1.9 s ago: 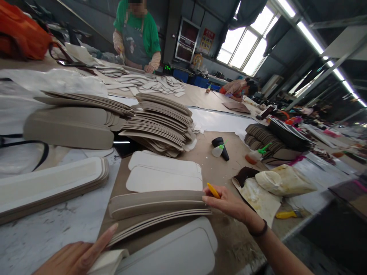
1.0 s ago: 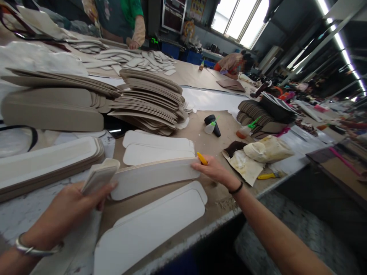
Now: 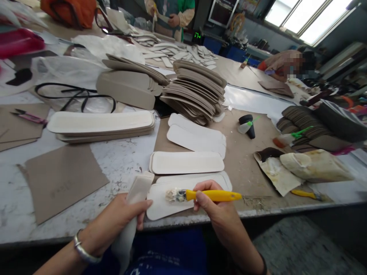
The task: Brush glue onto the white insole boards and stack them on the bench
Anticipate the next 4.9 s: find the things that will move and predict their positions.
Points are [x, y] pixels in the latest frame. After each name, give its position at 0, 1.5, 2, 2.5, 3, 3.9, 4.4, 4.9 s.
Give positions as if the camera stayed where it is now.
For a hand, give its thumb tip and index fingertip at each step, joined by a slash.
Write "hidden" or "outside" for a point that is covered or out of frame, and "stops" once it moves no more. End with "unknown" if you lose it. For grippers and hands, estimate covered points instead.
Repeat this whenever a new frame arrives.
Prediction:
yellow-handled glue brush: [204, 196] [323, 158] [323, 158] [329, 180] [203, 197] [248, 195] [221, 217] [198, 231]
bundle of thin white strips: [132, 214] hidden hidden hidden [133, 221] [141, 204] [141, 200] [140, 205]
right hand: [196, 190]/[195, 192] [318, 155]/[314, 161] [318, 156]/[318, 160] [323, 169]/[323, 178] [203, 190]/[203, 193] [245, 190]/[241, 192] [220, 211]/[215, 206] [198, 224]/[191, 216]

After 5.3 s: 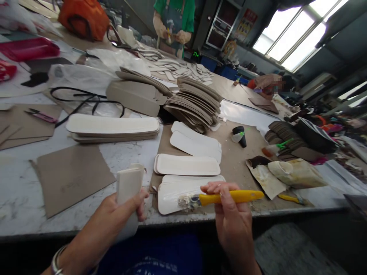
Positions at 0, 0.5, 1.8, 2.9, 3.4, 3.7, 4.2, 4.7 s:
yellow-handled glue brush: [220, 199] [176, 199] [225, 209] [197, 194] [223, 185] [222, 184] [221, 185] [235, 188]
bundle of thin white strips: [128, 200] [146, 222] [134, 222] [149, 202] [148, 200] [148, 199] [150, 199] hidden
thin white strip: hidden hidden [211, 208] [186, 196] [189, 197] [186, 199] [189, 198] [190, 195]
left hand: [152, 190]/[144, 213] [166, 214]/[164, 229] [148, 205]/[151, 217] [166, 195]/[150, 216] [165, 197]/[149, 218] unknown
right hand: [221, 187]/[211, 192] [156, 201]/[163, 209] [210, 193]/[208, 198] [192, 197]/[196, 199] [218, 186]/[221, 189] [218, 186]/[220, 188] [221, 186]/[222, 187] [230, 186]/[225, 185]

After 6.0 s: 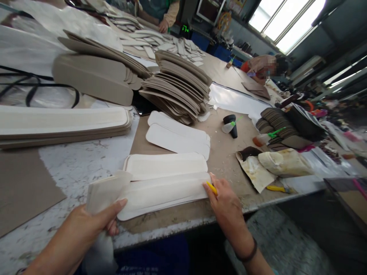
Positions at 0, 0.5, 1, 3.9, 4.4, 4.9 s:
yellow-handled glue brush: [213, 189] [227, 185] [216, 189] [223, 176] [245, 177] [170, 210]
bundle of thin white strips: hidden hidden [104, 219] [86, 194] [90, 222] [95, 252]
white insole board: [165, 196] [168, 197] [166, 198] [172, 165] [168, 166] [168, 166]
thin white strip: [165, 196] [168, 196] [166, 197] [172, 165] [168, 166] [168, 166]
right hand: [208, 184]/[207, 176] [216, 180]/[214, 185] [208, 184]/[211, 182] [212, 153]/[215, 164] [237, 161]/[226, 170] [164, 204]/[167, 204]

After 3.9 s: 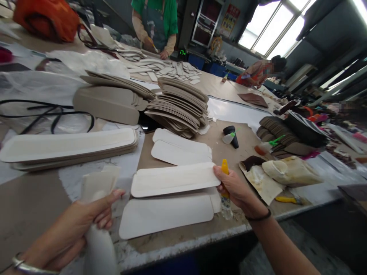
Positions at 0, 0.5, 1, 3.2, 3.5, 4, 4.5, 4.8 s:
yellow-handled glue brush: [225, 189] [246, 189] [175, 225] [223, 238] [155, 259] [152, 271] [168, 256] [187, 251]
bundle of thin white strips: [99, 212] [102, 239] [106, 272] [100, 265] outside outside outside outside
thin white strip: hidden hidden hidden hidden hidden hidden [139, 253] [148, 265]
right hand: [212, 166]/[217, 177] [235, 173]/[227, 183] [170, 219]/[173, 219] [216, 229]/[209, 229] [123, 256]/[136, 255] [114, 268]/[137, 266] [148, 231]/[160, 231] [178, 220]/[182, 222]

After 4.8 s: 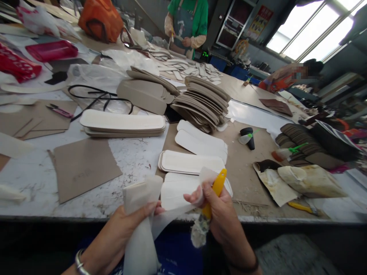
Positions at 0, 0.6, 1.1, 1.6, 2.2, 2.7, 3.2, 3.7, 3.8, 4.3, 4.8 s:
yellow-handled glue brush: [209, 206] [179, 186] [170, 187] [224, 189] [219, 184] [219, 184] [220, 184] [221, 181] [227, 180] [245, 200] [241, 190]
bundle of thin white strips: [141, 220] [146, 211] [149, 206] [148, 203] [147, 199] [149, 205] [150, 207] [150, 200] [150, 198] [146, 205] [144, 181]
white insole board: [192, 192] [192, 192] [192, 192] [192, 192] [192, 192] [192, 192] [192, 192] [192, 192] [192, 192] [192, 198] [191, 177]
thin white strip: [178, 210] [179, 198] [183, 197] [185, 198] [186, 198] [188, 195] [188, 197] [184, 200] [187, 199] [190, 198] [190, 178]
left hand: [161, 201]/[161, 206] [169, 194]/[159, 197] [171, 190]/[158, 202] unknown
right hand: [204, 182]/[203, 189] [173, 195]/[179, 198] [169, 194]/[175, 195] [220, 190]/[222, 193] [217, 186]/[219, 188] [217, 187]/[218, 188] [217, 187]/[219, 188] [218, 186]/[221, 188] [223, 184]/[227, 187] [225, 189]/[231, 196] [232, 172]/[234, 181]

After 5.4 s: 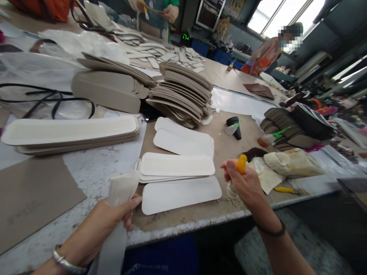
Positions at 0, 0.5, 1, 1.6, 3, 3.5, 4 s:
yellow-handled glue brush: [238, 173] [179, 205] [232, 197] [219, 222] [177, 208] [168, 190] [146, 208]
bundle of thin white strips: [118, 214] [118, 240] [123, 228] [124, 226] [102, 262] [115, 244] [106, 254]
left hand: [145, 193]/[136, 208] [147, 213]/[134, 240] [145, 212]/[134, 235] [145, 212]/[137, 238] [133, 239]/[134, 239] [143, 213]/[130, 231] [142, 229]/[133, 244]
right hand: [225, 160]/[221, 170] [173, 201]/[177, 199] [225, 191]/[226, 193] [205, 215]/[200, 213] [165, 203]/[162, 210] [171, 179]/[163, 184] [127, 215]/[135, 221]

